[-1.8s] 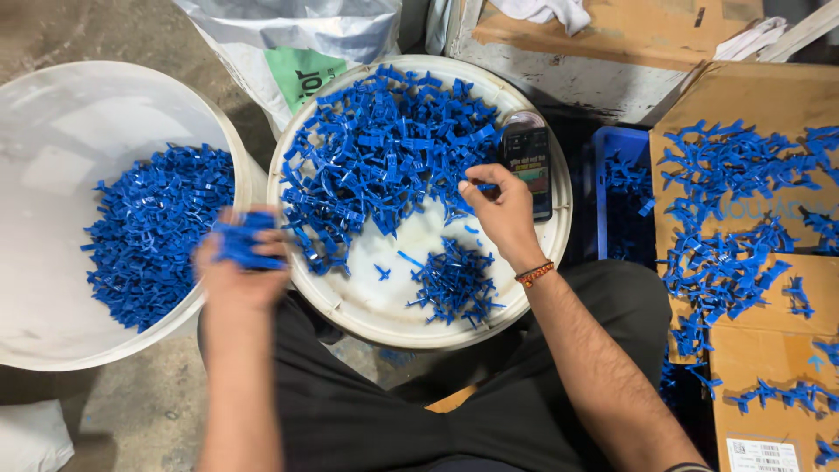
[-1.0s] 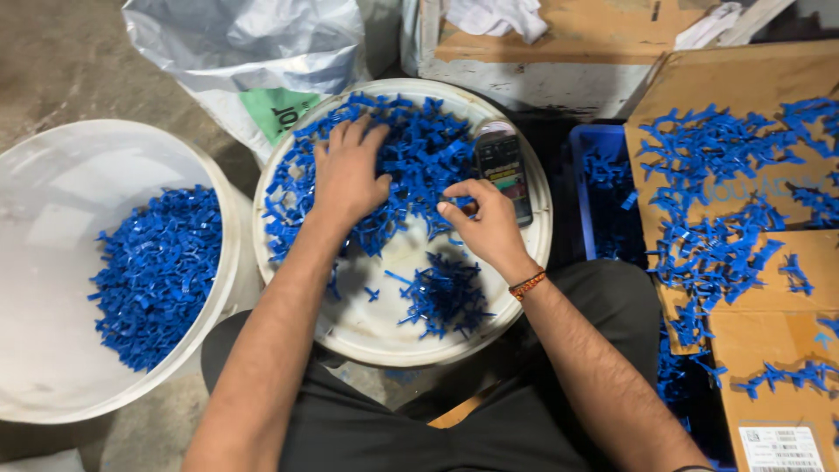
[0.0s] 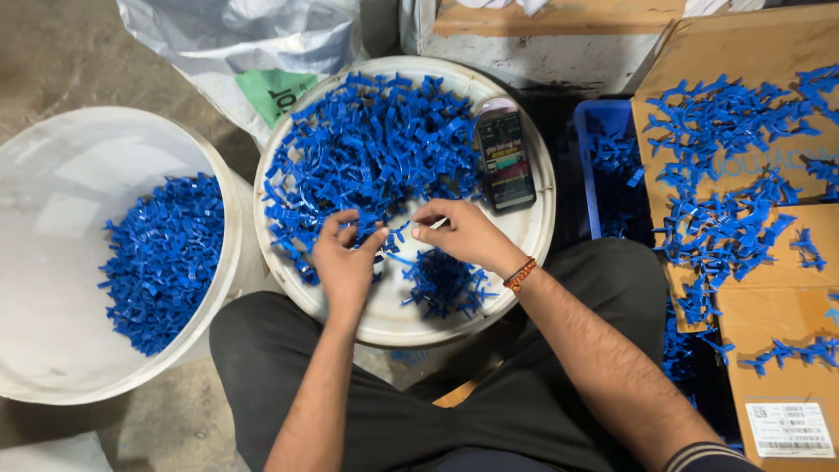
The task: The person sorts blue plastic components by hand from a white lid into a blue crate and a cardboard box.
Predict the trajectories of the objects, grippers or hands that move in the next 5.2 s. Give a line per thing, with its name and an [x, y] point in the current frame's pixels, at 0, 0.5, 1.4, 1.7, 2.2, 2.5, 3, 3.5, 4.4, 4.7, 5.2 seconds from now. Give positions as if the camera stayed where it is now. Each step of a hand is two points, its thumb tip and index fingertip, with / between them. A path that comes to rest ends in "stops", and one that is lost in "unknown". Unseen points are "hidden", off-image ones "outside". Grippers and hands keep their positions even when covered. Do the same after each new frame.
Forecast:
handful of blue plastic parts: hidden hidden hidden hidden hidden [446, 224] hidden hidden [432, 244] [426, 257] [458, 222]
small blue plastic piece: [396, 232] [378, 256] hidden hidden hidden hidden hidden hidden hidden hidden hidden
left hand: [385, 228]/[363, 212] [360, 211]/[366, 220] [389, 242]/[391, 222] [410, 244]/[410, 242] [438, 293]/[426, 273] [398, 259]/[380, 252] [399, 235]/[397, 236] [410, 241]/[411, 248] [428, 280]/[417, 281] [426, 271]/[421, 268] [439, 276]/[423, 270]
right hand: [416, 232]/[416, 220] [405, 231]/[400, 228] [420, 274]/[412, 254] [420, 256]/[427, 241] [441, 252]/[440, 235] [421, 230]/[425, 234] [414, 234]/[414, 248] [413, 269]/[426, 272] [414, 251]/[414, 254] [418, 235]/[420, 249] [464, 181]/[458, 205]

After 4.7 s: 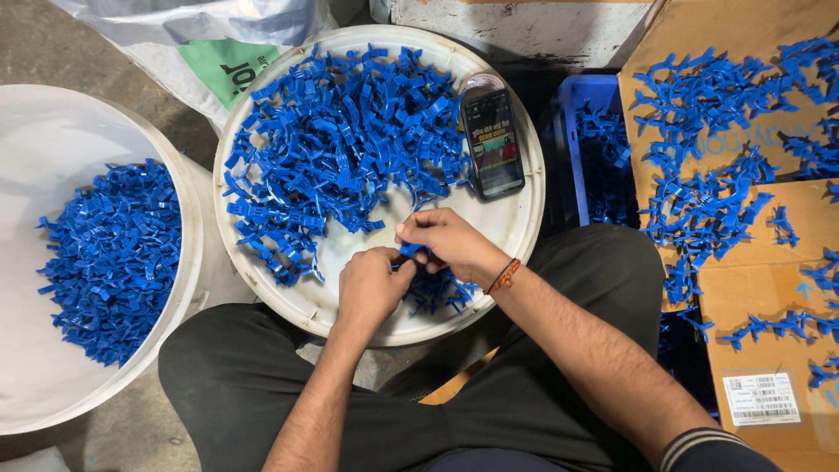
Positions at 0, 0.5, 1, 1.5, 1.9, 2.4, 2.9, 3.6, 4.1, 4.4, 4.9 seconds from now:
handful of blue plastic parts: [412, 249] [445, 210] [430, 230] [419, 237] [432, 230] [449, 221] [412, 215] [258, 256] hidden hidden hidden
left hand: [412, 264]/[406, 261] [426, 270]/[408, 263] [369, 230]/[359, 234] [386, 233]/[394, 243] [406, 252]/[399, 272] [366, 262]/[357, 261] [362, 226]/[394, 249] [234, 236]/[251, 234] [191, 225]/[164, 201] [257, 225]/[252, 205] [361, 233]/[336, 205]
right hand: [402, 226]/[405, 241] [450, 165]/[445, 192] [412, 207]/[413, 204] [395, 254]/[404, 247] [418, 282]/[430, 274] [430, 200]/[432, 216] [417, 186]/[398, 200] [421, 161]/[409, 180] [400, 191]/[398, 193] [395, 207]/[401, 203] [378, 243]/[383, 242]

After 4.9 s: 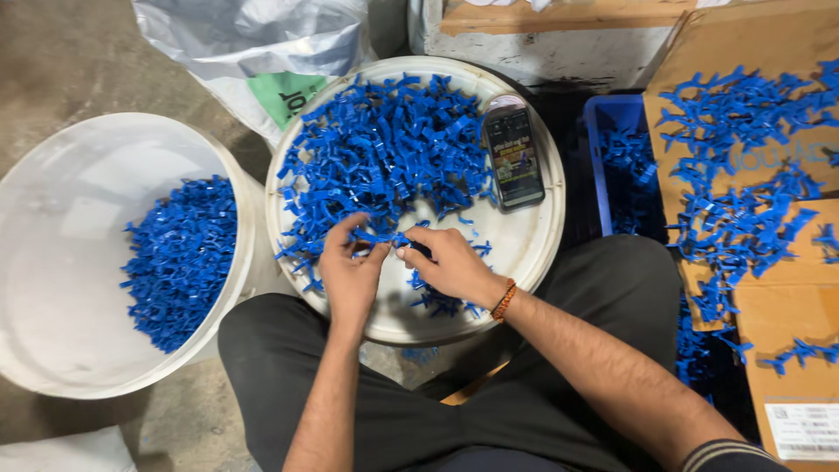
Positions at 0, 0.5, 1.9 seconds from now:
small blue plastic piece: [385, 239] [402, 274] hidden
left hand: [385, 243]/[366, 218] [387, 244]/[395, 238] [403, 262]/[394, 258]
right hand: [399, 252]/[405, 252] [413, 282]/[422, 280] [432, 238]/[439, 234]

